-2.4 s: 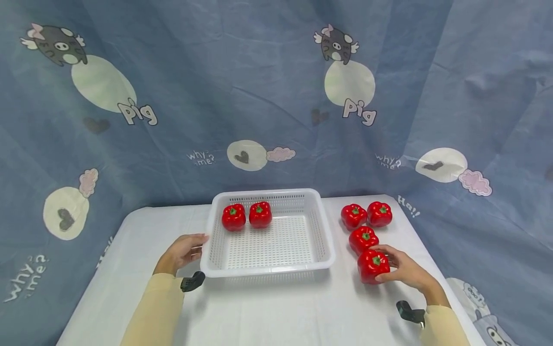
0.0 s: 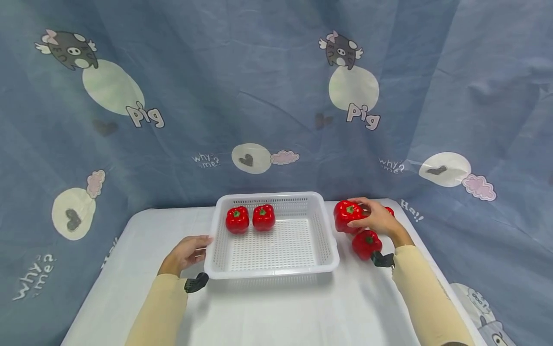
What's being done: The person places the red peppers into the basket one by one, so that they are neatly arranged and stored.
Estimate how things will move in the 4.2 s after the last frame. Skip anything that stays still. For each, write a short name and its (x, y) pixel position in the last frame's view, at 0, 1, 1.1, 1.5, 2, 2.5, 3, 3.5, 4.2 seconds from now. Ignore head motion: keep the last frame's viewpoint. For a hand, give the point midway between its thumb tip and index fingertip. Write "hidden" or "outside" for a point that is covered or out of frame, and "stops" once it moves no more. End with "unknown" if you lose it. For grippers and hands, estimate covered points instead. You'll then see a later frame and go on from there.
red bell pepper: (348, 216) (321, 205) (318, 204) (306, 207) (301, 210) (296, 213) (291, 216) stops
right hand: (340, 212) (314, 200) (311, 201) (299, 203) (294, 206) (288, 209) (283, 212) (283, 212) (286, 206)

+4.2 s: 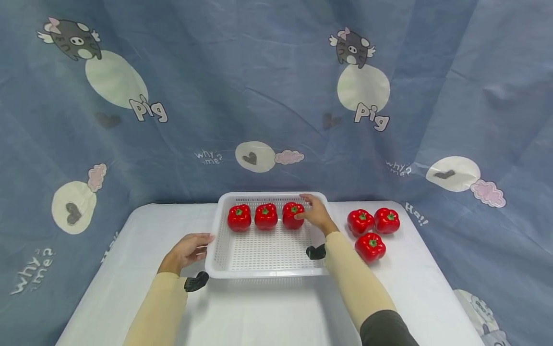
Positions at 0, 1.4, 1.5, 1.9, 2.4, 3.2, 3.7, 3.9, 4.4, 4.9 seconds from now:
right hand: (290, 206) (325, 217) (329, 218) (342, 223) (355, 230) (356, 240) (360, 245) stops

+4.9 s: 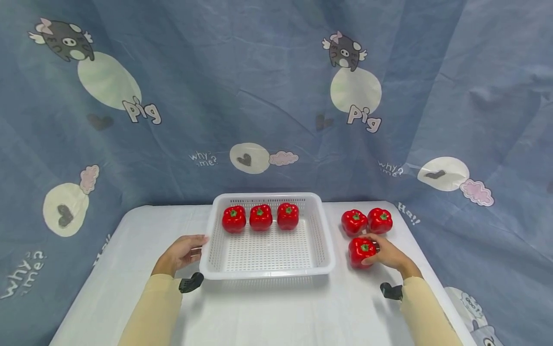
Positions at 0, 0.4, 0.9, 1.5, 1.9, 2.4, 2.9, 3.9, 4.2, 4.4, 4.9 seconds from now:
red bell pepper: (363, 252) (362, 251) (360, 249) (361, 243) (361, 236) (354, 226) (340, 221) (306, 221) (295, 221) (290, 221) (275, 225)
right hand: (353, 248) (352, 247) (351, 244) (350, 238) (351, 230) (345, 222) (331, 216) (295, 216) (285, 216) (280, 217) (267, 220)

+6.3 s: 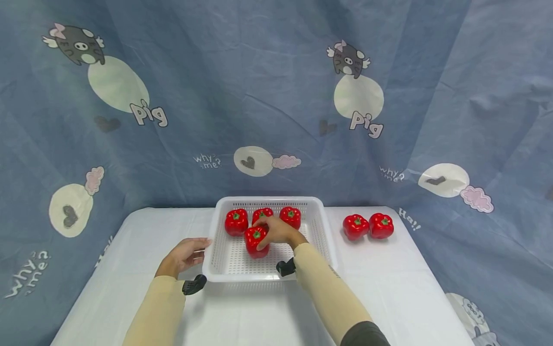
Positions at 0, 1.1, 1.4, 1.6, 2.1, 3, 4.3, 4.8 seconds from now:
red bell pepper: (257, 241) (240, 246) stops
right hand: (248, 237) (231, 240) (231, 241) (230, 241) (227, 243) (230, 239) (282, 226) (306, 222)

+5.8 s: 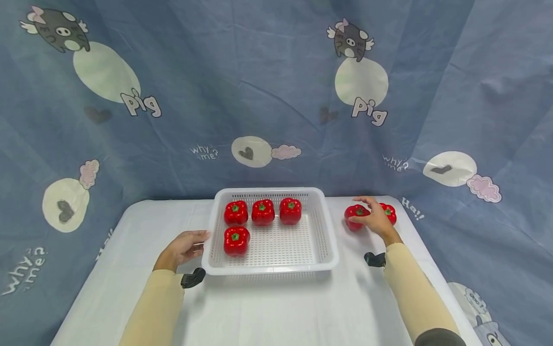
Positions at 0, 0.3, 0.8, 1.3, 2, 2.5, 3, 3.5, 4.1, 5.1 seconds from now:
red bell pepper: (357, 216) (357, 217) (356, 217) (354, 220) (353, 225) (353, 227) (351, 230) (351, 227) (352, 221) (330, 214)
right hand: (344, 208) (343, 209) (343, 212) (342, 216) (344, 222) (343, 224) (342, 226) (344, 223) (345, 216) (324, 210)

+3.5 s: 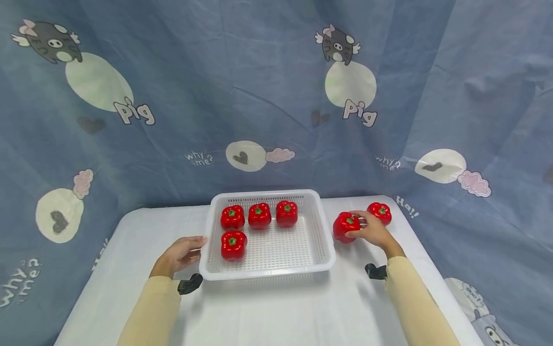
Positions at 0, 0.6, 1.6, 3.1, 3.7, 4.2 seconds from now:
red bell pepper: (347, 227) (347, 220) (325, 214) (288, 224) (280, 228) (273, 231)
right hand: (340, 223) (341, 217) (319, 211) (280, 220) (272, 224) (266, 227)

